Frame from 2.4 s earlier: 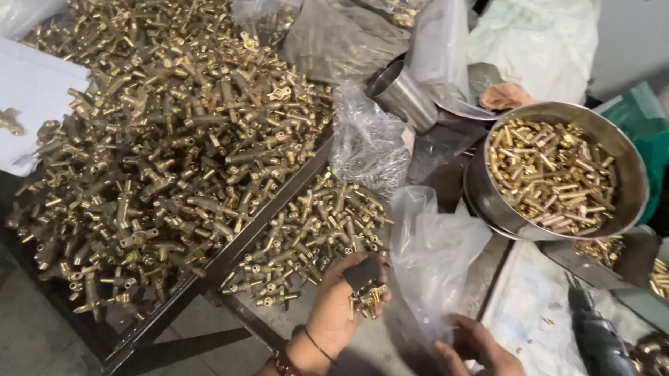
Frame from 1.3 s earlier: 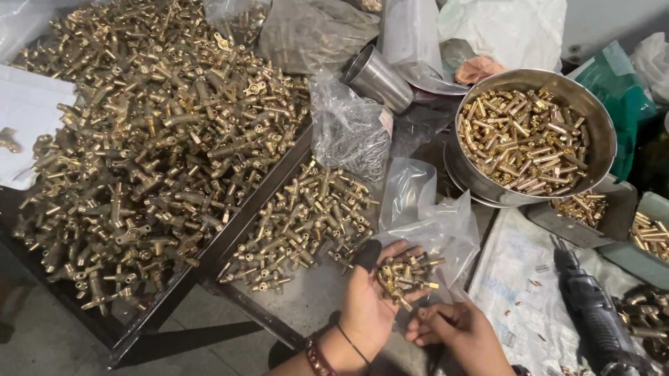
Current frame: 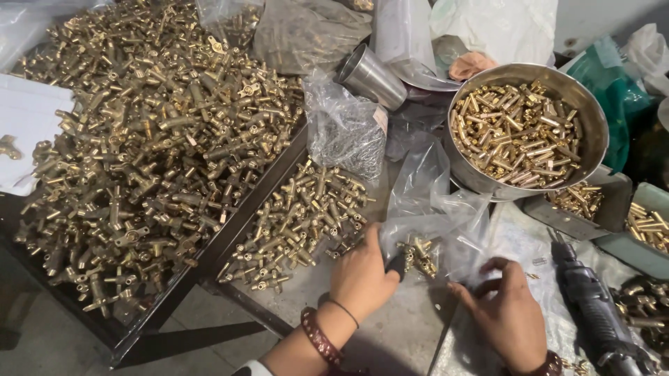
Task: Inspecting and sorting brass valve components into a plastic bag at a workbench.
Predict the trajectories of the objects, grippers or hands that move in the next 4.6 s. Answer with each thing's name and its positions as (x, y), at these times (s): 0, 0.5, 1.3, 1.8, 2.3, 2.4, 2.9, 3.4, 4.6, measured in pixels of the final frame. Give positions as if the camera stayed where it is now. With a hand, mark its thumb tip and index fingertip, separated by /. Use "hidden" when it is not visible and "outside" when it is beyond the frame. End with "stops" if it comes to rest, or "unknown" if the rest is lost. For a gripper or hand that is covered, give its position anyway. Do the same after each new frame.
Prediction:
clear plastic bag: (434, 225) (508, 184) (465, 247) (417, 241) (469, 233) (479, 241) (497, 245) (443, 234) (421, 201)
left hand: (391, 272)/(373, 226) (419, 167)/(431, 118) (387, 259)/(397, 212) (381, 224)/(390, 219) (413, 244)/(426, 198) (412, 257)/(433, 231) (447, 234)/(456, 217) (423, 214)/(437, 191) (348, 269)/(345, 238)
right hand: (452, 286)/(485, 278) (588, 218)/(592, 226) (502, 266)/(528, 211) (462, 257)/(466, 218) (559, 231)/(546, 208) (577, 231)/(553, 208) (454, 257)/(450, 240) (404, 254)/(406, 221) (420, 300)/(412, 280)

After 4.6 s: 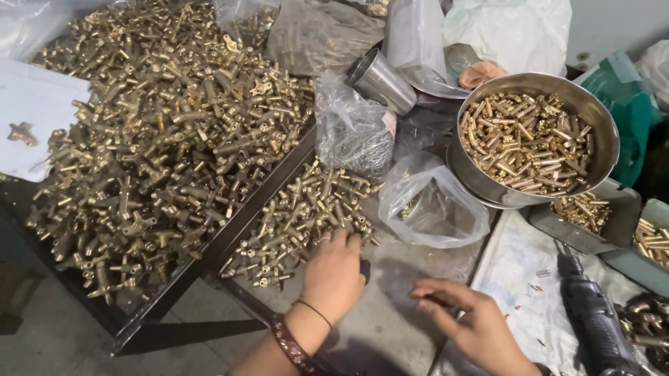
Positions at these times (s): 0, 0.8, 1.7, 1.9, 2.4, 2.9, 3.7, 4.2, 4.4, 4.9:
brass valve: hidden (413, 296) (419, 310) (419, 308) (430, 315) (429, 295) (451, 206) stops
brass valve: hidden (376, 253) (376, 253) (376, 253) (376, 253) (376, 253) (394, 255) (388, 289) (387, 292) (400, 303)
left hand: (357, 271)/(355, 240) (402, 309)/(409, 295) (409, 325)/(425, 306) (407, 323)/(421, 305) (410, 315)/(427, 303) (401, 310)/(401, 267) (346, 293)/(351, 260) (386, 308)/(388, 280) (389, 306)/(392, 278) (386, 298)/(400, 317)
right hand: (428, 305)/(420, 285) (411, 331)/(419, 304) (441, 308)/(430, 313) (440, 303)/(434, 333) (441, 319)/(444, 319) (455, 286)/(449, 319) (390, 271)/(401, 245) (419, 287)/(405, 279) (419, 288)/(409, 281) (418, 286)/(426, 303)

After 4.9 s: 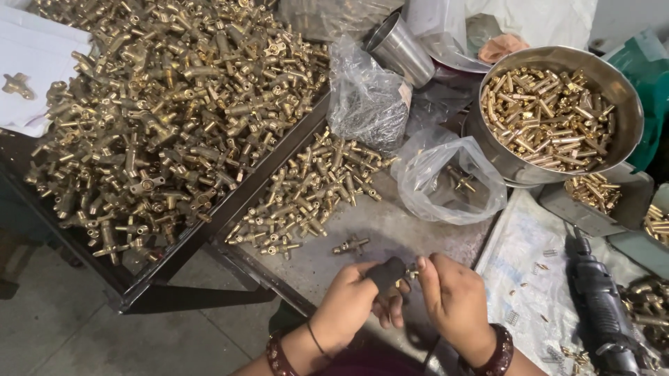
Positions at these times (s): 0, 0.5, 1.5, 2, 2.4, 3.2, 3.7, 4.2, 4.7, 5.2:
brass valve: (406, 274) (389, 265) hidden hidden hidden hidden hidden hidden hidden hidden
brass valve: (350, 245) (350, 245) (377, 251) (392, 251) (397, 264) (365, 248) hidden hidden hidden hidden
brass valve: (352, 285) (352, 285) (352, 285) (352, 285) (352, 285) (352, 285) (385, 267) (382, 265) (399, 266) (391, 261)
left hand: (391, 270)/(404, 290) (388, 276)/(396, 248) (364, 258)/(376, 243) (387, 270)/(390, 231) (379, 270)/(390, 274) (348, 245)/(358, 230) (361, 275)/(365, 255) (377, 276)/(389, 258) (384, 278)/(388, 264) (376, 270)/(387, 255)
right hand: (424, 260)/(430, 277) (419, 249)/(416, 279) (387, 264)/(385, 243) (421, 245)/(418, 274) (413, 261)/(415, 271) (402, 257)/(389, 275) (403, 253)/(391, 256) (404, 255)/(395, 261) (414, 255)/(418, 276) (415, 254)/(414, 269)

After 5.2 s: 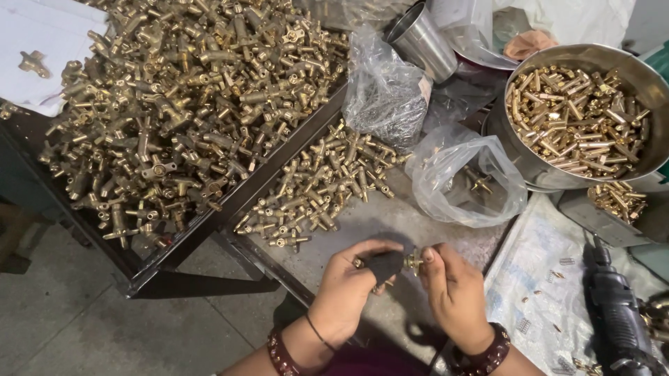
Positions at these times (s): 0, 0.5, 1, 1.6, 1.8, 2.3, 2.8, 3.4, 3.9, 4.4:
brass valve: hidden hidden (392, 222) (372, 239) (381, 263) (390, 266) (391, 268) (383, 254) hidden hidden
brass valve: hidden hidden hidden hidden hidden hidden hidden hidden (368, 217) (397, 258)
handful of brass valves: hidden (321, 244) (351, 276) (367, 288) hidden hidden hidden (367, 274) (347, 271) (362, 272)
left hand: (387, 267)/(399, 252) (302, 216)/(326, 205) (349, 244)/(362, 241) (369, 261)/(379, 255) (372, 278)/(376, 256) (369, 290)/(380, 256) (376, 283)/(387, 253) (344, 231)/(380, 239) (326, 233)/(344, 250) (381, 278)/(387, 241)
right hand: (428, 252)/(425, 267) (375, 212)/(378, 206) (394, 238)/(398, 215) (395, 266)/(384, 250) (407, 250)/(406, 261) (418, 246)/(412, 275) (417, 256)/(410, 282) (409, 256)/(409, 244) (386, 227)/(376, 211) (405, 267)/(399, 248)

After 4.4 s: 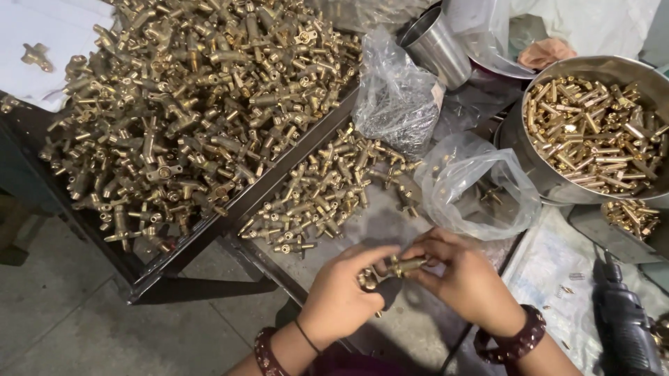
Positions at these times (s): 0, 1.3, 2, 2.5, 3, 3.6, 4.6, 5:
brass valve: (405, 265) (407, 281) (399, 276) hidden hidden hidden hidden hidden
handful of brass valves: (369, 279) (372, 313) (377, 296) (390, 284) (394, 281) (399, 278) (465, 190) (465, 190)
left hand: (389, 285)/(395, 248) (386, 278)/(400, 274) (381, 274)/(395, 253) (380, 256)/(397, 247) (375, 242)/(398, 242) (364, 229)/(407, 234) (389, 270)/(399, 252) (350, 242)/(346, 193)
right hand: (413, 275)/(407, 254) (420, 283)/(422, 278) (418, 271)/(406, 267) (401, 286)/(395, 259) (428, 262)/(410, 261) (451, 257)/(403, 256) (501, 204)/(493, 184) (375, 199)/(389, 156)

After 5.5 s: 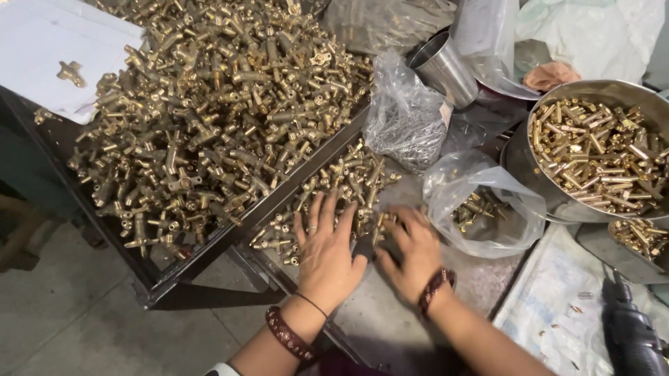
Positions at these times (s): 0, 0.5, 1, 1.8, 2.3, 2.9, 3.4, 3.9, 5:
small heap of brass valves: (383, 225) (383, 282) (378, 288) (413, 369) stops
brass valve: hidden hidden hidden hidden hidden (416, 307) (428, 318) (427, 314) (372, 337)
left hand: (359, 255)/(351, 203) (353, 245)/(360, 203) (345, 309)/(346, 263) (347, 280)/(349, 270) (355, 279)/(347, 262) (413, 327)/(425, 304) (414, 316)/(421, 323) (402, 327)/(431, 298) (382, 287)/(409, 296)
right hand: (379, 252)/(383, 221) (387, 219)/(380, 178) (391, 277)/(383, 252) (433, 344)/(424, 320) (408, 353)/(405, 332) (454, 313)/(434, 343) (452, 323)/(439, 346) (450, 319)/(438, 340) (420, 292)/(412, 265)

